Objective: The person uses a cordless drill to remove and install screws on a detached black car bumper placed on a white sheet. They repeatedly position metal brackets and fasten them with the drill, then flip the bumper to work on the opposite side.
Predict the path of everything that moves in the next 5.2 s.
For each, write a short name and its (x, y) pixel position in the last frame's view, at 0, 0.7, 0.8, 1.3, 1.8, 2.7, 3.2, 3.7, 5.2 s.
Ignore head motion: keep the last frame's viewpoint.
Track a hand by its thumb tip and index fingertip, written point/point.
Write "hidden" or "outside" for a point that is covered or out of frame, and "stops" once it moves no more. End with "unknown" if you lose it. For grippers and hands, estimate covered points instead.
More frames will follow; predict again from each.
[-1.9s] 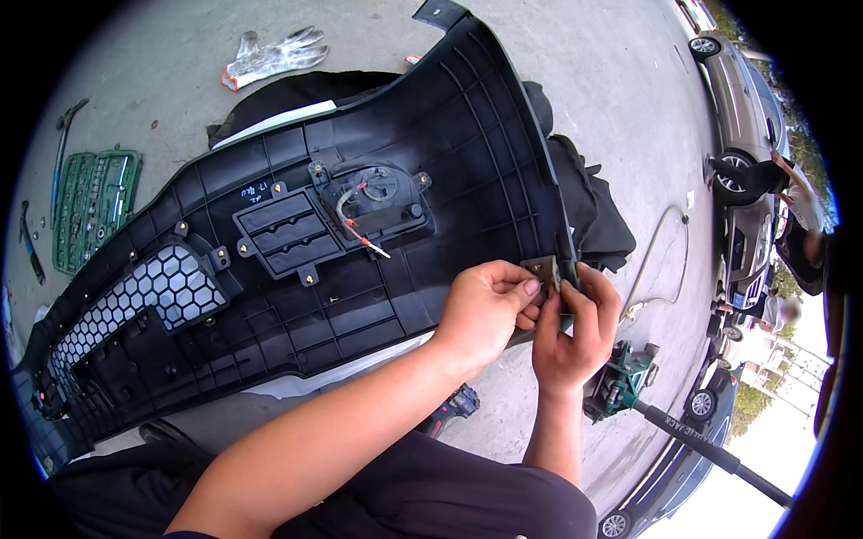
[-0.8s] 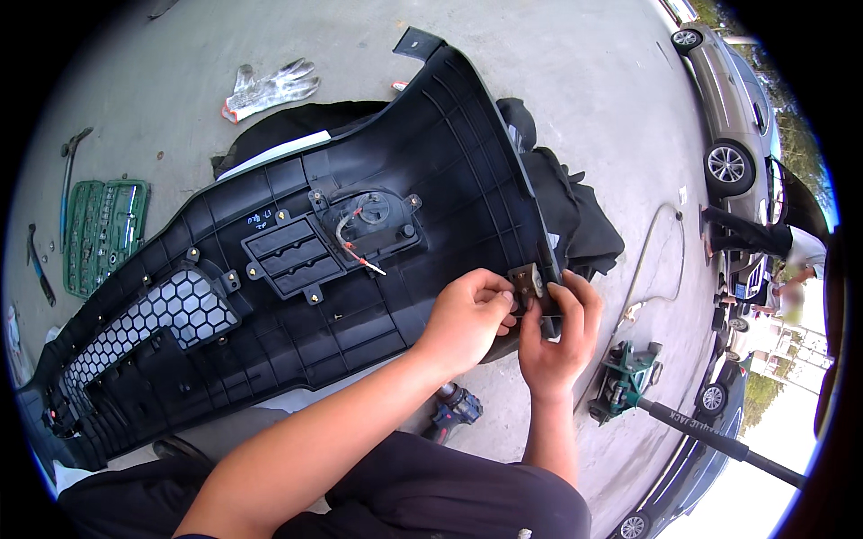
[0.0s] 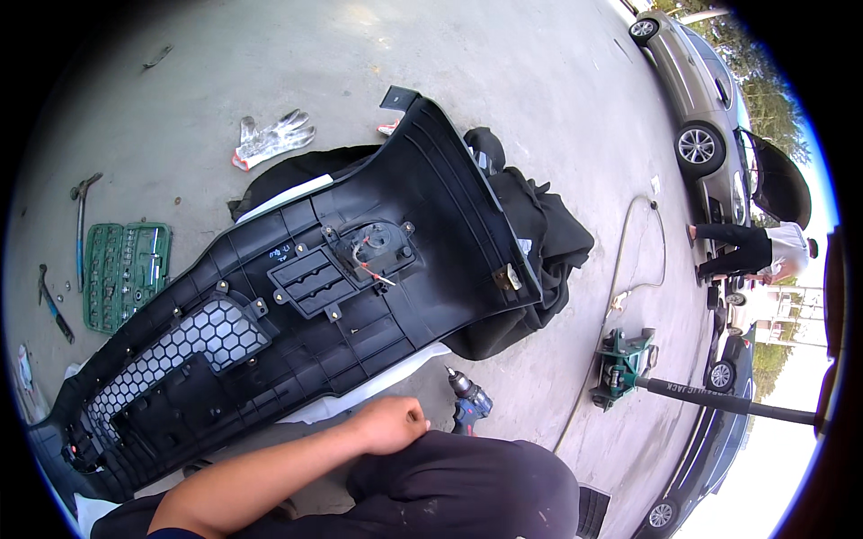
blue and red cordless drill: (471, 404) (378, 339) (380, 335) (424, 326) (434, 325) (440, 327) (439, 329) (440, 328) (419, 329)
black car bumper with honeycomb grille: (303, 317) (303, 317) (303, 317) (303, 317) (303, 317) (303, 317) (303, 317) (303, 317) (284, 320)
small metal bracket: (508, 279) (508, 279) (508, 279) (508, 281) (509, 279) (510, 279) (509, 278) (508, 279) (488, 285)
left hand: (429, 423)/(420, 419) (440, 368)/(428, 370) (429, 369)/(418, 365) (454, 379)/(454, 346) (470, 362)/(472, 345) (472, 335)/(481, 348) (479, 342)/(477, 349) (480, 342)/(476, 349) (448, 346)/(451, 359)
right hand: (439, 447)/(459, 440) (424, 411)/(445, 393) (465, 397)/(490, 369) (522, 293)/(532, 241) (522, 293)/(527, 247) (522, 296)/(524, 251) (522, 295)/(524, 251) (522, 296)/(524, 252) (493, 304)/(506, 268)

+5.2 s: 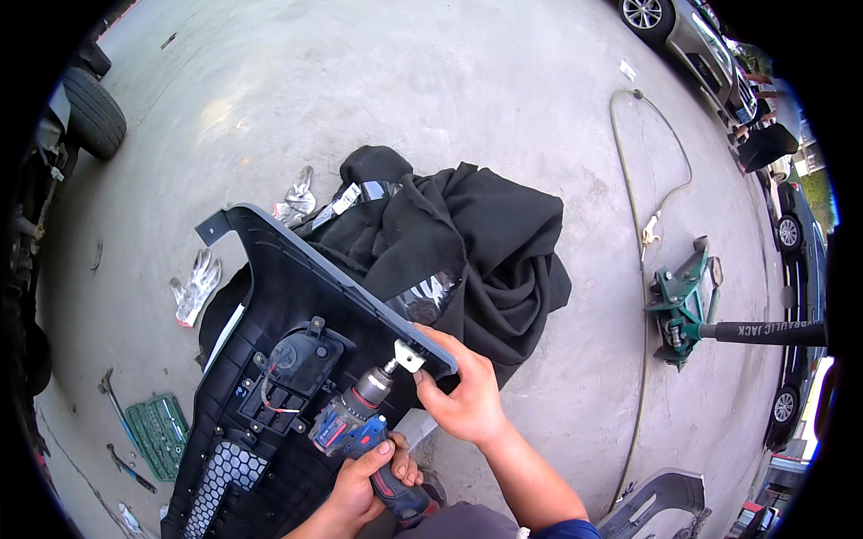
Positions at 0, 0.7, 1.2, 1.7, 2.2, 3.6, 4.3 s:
black car bumper with honeycomb grille: (276, 438) (260, 442) stops
left hand: (385, 442)/(404, 447) (373, 445)/(391, 457) (373, 444)/(391, 456) (375, 445)/(393, 455) (377, 445)/(401, 449) (377, 459)/(400, 457) (381, 459)/(404, 460)

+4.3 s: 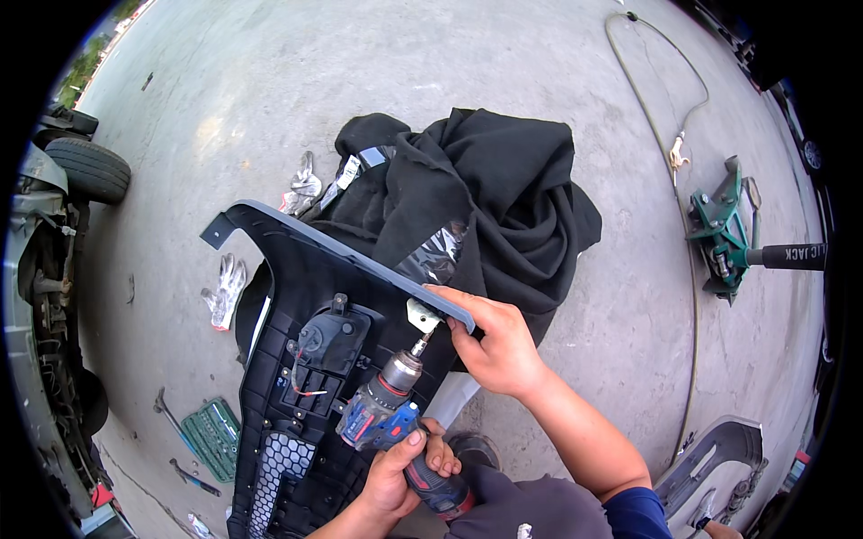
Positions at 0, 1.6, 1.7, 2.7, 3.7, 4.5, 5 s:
blue and red cordless drill: (382, 419) (389, 417) (389, 417) (393, 414) (393, 414) (398, 414) (393, 423)

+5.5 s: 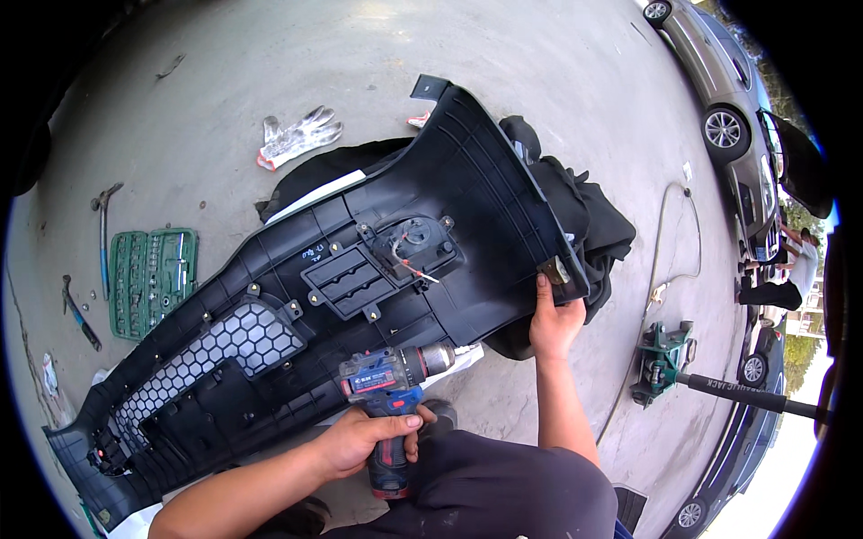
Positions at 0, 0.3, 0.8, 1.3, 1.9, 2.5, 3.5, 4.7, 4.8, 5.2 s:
blue and red cordless drill: (384, 381) (356, 387) (362, 382) (365, 385) outside outside outside outside stops
black car bumper with honeycomb grille: (317, 323) (308, 320) (302, 320) (366, 301) stops
left hand: (417, 418)/(428, 417) (385, 429)/(397, 424) (391, 425)/(403, 421) (392, 440)/(395, 426) outside outside/(494, 523) (407, 460)/(450, 442) unknown
right hand: (541, 275)/(549, 266) (548, 276)/(553, 268) (563, 269)/(580, 250) (553, 340)/(621, 312) outside outside outside outside stops

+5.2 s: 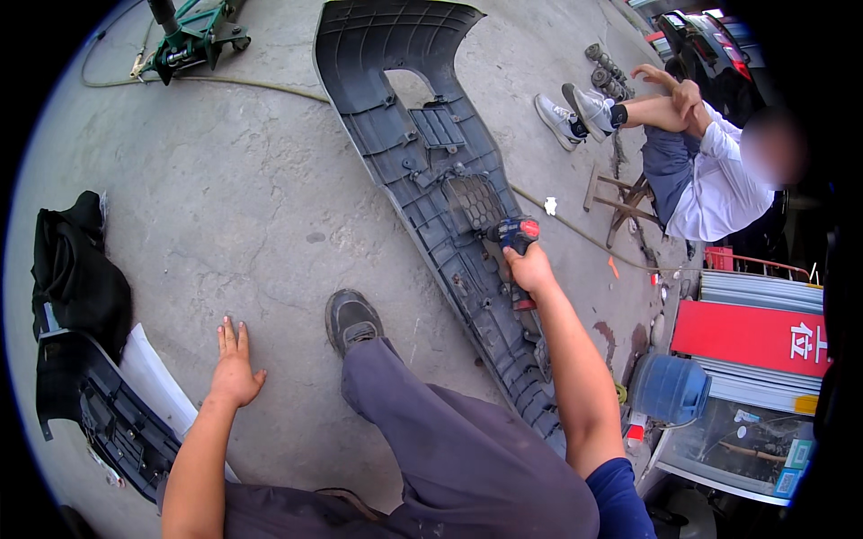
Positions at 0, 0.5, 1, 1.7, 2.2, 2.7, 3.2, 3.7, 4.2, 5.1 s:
blue and red cordless drill: (516, 237) (516, 237) (517, 243) (483, 320) (482, 321) (482, 321) (486, 312) (490, 304) (375, 341) (82, 413)
small screw: hidden hidden hidden hidden hidden hidden hidden (244, 393) (160, 418) (76, 439)
right hand: (506, 249)/(514, 256) (507, 250)/(516, 257) (506, 255)/(515, 263) (503, 334)/(498, 294) (472, 247)/(480, 240) (468, 240)/(473, 239) (410, 268)/(411, 277) (469, 341)/(476, 320) (498, 283)/(494, 245) (106, 392)/(85, 403)

